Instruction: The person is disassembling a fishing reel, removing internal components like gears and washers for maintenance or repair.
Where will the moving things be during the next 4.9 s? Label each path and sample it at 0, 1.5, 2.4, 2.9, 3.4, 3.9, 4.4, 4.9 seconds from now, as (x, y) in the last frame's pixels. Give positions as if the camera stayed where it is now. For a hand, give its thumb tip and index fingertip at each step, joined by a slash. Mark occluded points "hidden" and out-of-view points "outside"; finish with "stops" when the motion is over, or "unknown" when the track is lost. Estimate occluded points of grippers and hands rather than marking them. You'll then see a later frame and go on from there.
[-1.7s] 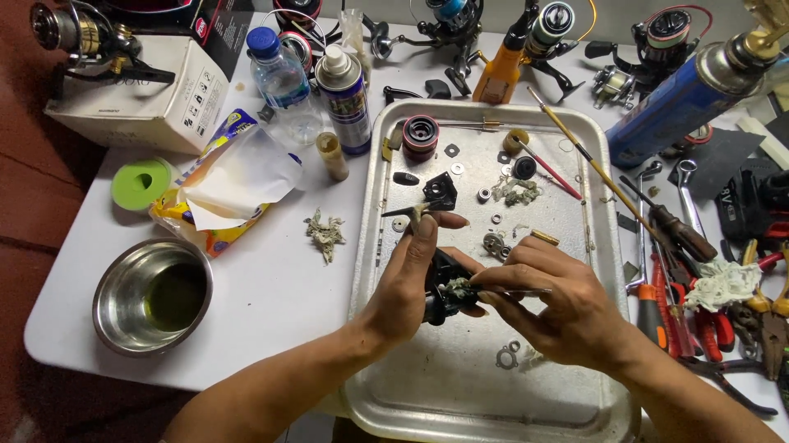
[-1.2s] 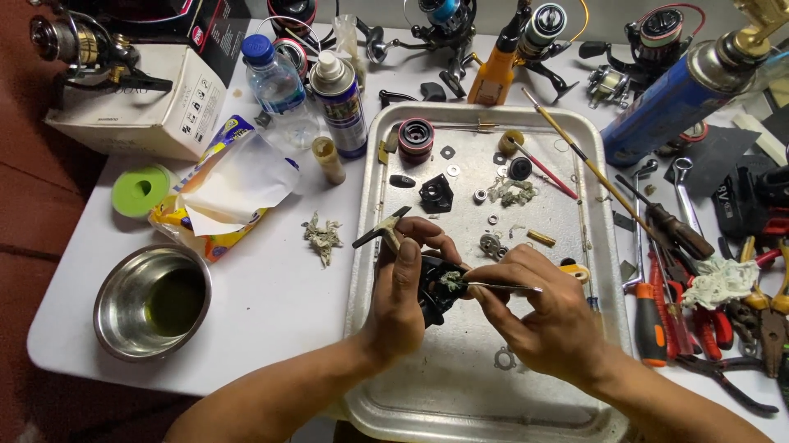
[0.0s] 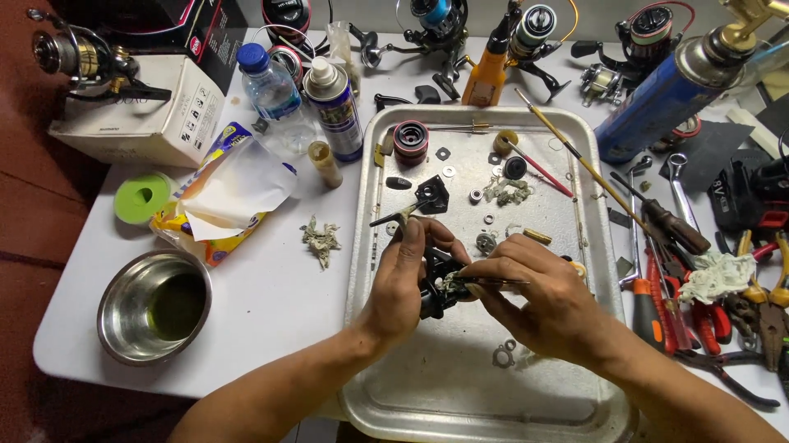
black fishing reel body: (438, 283) (438, 289) (425, 273) (433, 279) (433, 285) (433, 283) (432, 286) (436, 293)
metal tweezers: (493, 282) (504, 277) (507, 255) (500, 303) (480, 316) (506, 269) (507, 295) (498, 305)
small greasy tissue wad: (451, 283) (456, 268) (457, 263) (450, 293) (445, 292) (453, 280) (454, 290) (451, 301)
left hand: (414, 225)/(454, 241) (414, 287)/(441, 271) (392, 236)/(439, 227) (384, 206)/(449, 221) (393, 235)/(445, 227) (395, 244)/(440, 232) (378, 217)/(449, 232) (424, 226)/(462, 255)
right hand: (473, 288)/(467, 271) (471, 281)/(470, 268) (483, 271)/(467, 263) (474, 304)/(465, 282) (456, 307)/(453, 289) (475, 282)/(464, 272) (476, 298)/(471, 280) (477, 303)/(459, 291)

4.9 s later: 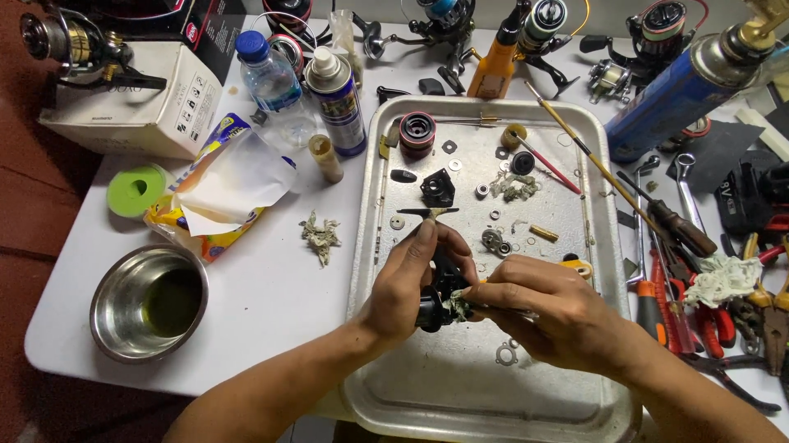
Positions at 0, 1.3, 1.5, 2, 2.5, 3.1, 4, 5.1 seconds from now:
black fishing reel body: (441, 295) (438, 308) (437, 308) (434, 354) (442, 308) (434, 300) (440, 289) (409, 240)
metal tweezers: (505, 309) (487, 328) (485, 327) (490, 327) (494, 326) (507, 286) (491, 272) (506, 264)
small greasy tissue wad: (456, 304) (445, 323) (444, 322) (450, 323) (455, 324) (452, 277) hidden (481, 240)
left hand: (430, 225)/(469, 256) (454, 230)/(464, 263) (444, 223)/(479, 254) (487, 267)/(514, 328) (445, 230)/(474, 281) (389, 285)/(427, 270) (449, 295)/(459, 269) (340, 187)/(401, 208)
right hand: (483, 306)/(466, 293) (480, 322)/(454, 311) (478, 321)/(454, 309) (459, 378)/(441, 371) (488, 320)/(460, 309) (470, 289)/(469, 271) (477, 283)/(472, 265) (507, 249)/(483, 262)

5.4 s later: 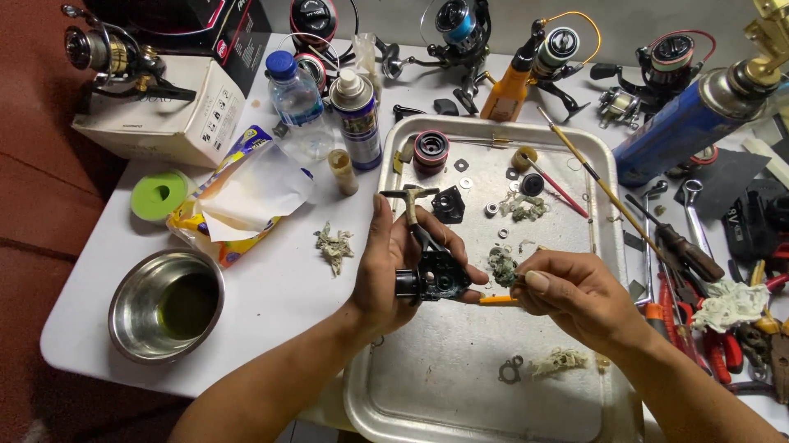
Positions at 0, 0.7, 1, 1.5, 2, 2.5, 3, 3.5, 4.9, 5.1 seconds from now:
black fishing reel body: (436, 273) (451, 286) (455, 293) (453, 290) (449, 292) (451, 300) stops
metal tweezers: (520, 279) (523, 295) (513, 296) (511, 296) (498, 300) (486, 304) (519, 306) (497, 315) (521, 299) (520, 315)
small greasy tissue wad: (502, 266) (489, 288) (477, 292) (480, 288) (467, 300) (465, 304) (486, 299) (463, 308) (474, 306) (472, 304)
left hand: (374, 197)/(441, 236) (403, 205)/(456, 249) (415, 213)/(464, 256) (410, 210)/(461, 253) (406, 210)/(456, 252) (416, 225)/(466, 259) (406, 215)/(468, 263) (407, 216)/(472, 262) (418, 221)/(471, 264) (417, 219)/(469, 263)
right hand: (531, 277)/(505, 287) (523, 304)/(504, 294) (505, 313)/(496, 292) (509, 303)/(505, 286) (496, 310)/(484, 295) (489, 308)/(484, 302) (518, 310)/(504, 296) (495, 322)/(479, 302) (530, 313)/(525, 293) (517, 327)/(501, 306)

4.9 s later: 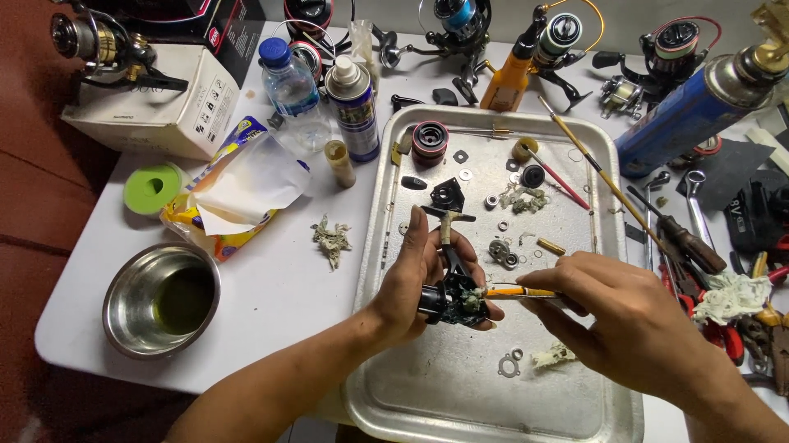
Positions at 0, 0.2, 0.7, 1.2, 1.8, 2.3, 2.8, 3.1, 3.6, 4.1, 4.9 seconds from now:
metal tweezers: (520, 292) (520, 308) (508, 299) (492, 301) (495, 301) (518, 284) (508, 304) (518, 297) (493, 309) (496, 311) hidden
small greasy tissue wad: (473, 299) (471, 297) (472, 292) (459, 293) (460, 292) (480, 278) (473, 297) (480, 295) (461, 303) (465, 306) (461, 296)
left hand: (416, 214)/(470, 257) (415, 212)/(468, 256) (413, 215)/(470, 256) (409, 210)/(469, 255) (408, 213)/(471, 255) (405, 209)/(466, 252) (404, 214)/(463, 250) (402, 214)/(463, 250) (410, 226)/(476, 267) (409, 229)/(479, 264) (432, 261)/(474, 260)
right hand: (530, 306)/(525, 286) (516, 321)/(500, 299) (500, 311)/(495, 297) (482, 311)/(480, 300) (485, 311)/(481, 298) (512, 300)/(502, 285) (495, 312)/(495, 301) (503, 313)/(497, 300) (477, 321)/(479, 308) (488, 316)/(485, 310) (470, 310)/(474, 303)

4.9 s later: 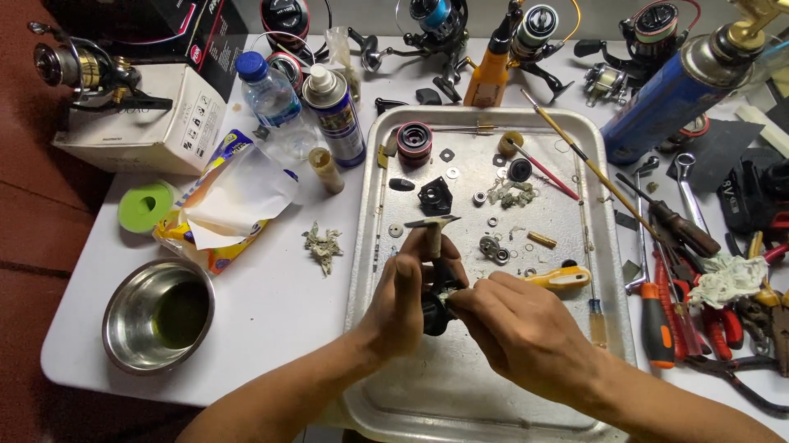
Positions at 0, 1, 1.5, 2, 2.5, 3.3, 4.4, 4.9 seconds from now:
black fishing reel body: (438, 302) (435, 323) (426, 300) (431, 297) (444, 281) (433, 253) (417, 274) (411, 253)
metal tweezers: hidden hidden (461, 298) hidden hidden (525, 269) (502, 276) (487, 317)
small greasy tissue wad: (446, 297) hidden hidden hidden hidden (494, 253) (429, 274) (429, 274)
left hand: (407, 264)/(457, 260) (463, 388)/(452, 298) (437, 291)/(446, 279) (468, 236)/(460, 288) (469, 209)/(469, 264) (383, 208)/(432, 224) (451, 292)/(443, 275) (428, 268)/(432, 243)
right hand: (456, 310)/(459, 303) (457, 304)/(461, 311) (450, 305)/(459, 307) (451, 309)/(455, 310) (474, 282)/(479, 290) (516, 272)/(511, 277) (504, 290)/(501, 284) (482, 323)/(490, 318)

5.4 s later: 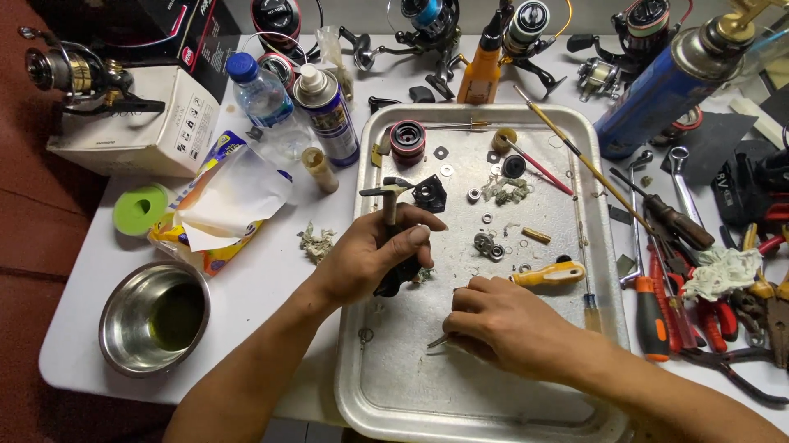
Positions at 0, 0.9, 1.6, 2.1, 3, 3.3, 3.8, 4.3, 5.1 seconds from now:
black fishing reel body: (397, 265) (418, 281) (430, 300) (441, 301) (437, 306) (436, 303) (427, 289) (433, 308) (431, 309)
crumpled stained tissue piece: hidden (528, 307) (524, 281) (497, 292) (487, 295) (487, 284) (485, 285) (476, 286) (476, 286)
left hand: (425, 233)/(444, 231) (403, 207)/(460, 247) (423, 231)/(477, 267) (485, 308)/(477, 299) (472, 292)/(476, 298) (471, 286)/(470, 296) (469, 296)/(469, 228) (464, 277)/(473, 286) (460, 274)/(460, 280)
right hand: (447, 340)/(456, 334) (533, 323)/(529, 316) (521, 294)/(518, 274) (490, 304)/(486, 287) (503, 298)/(490, 274) (495, 308)/(487, 271) (508, 290)/(500, 279) (494, 289)/(485, 275) (514, 282)/(484, 257)

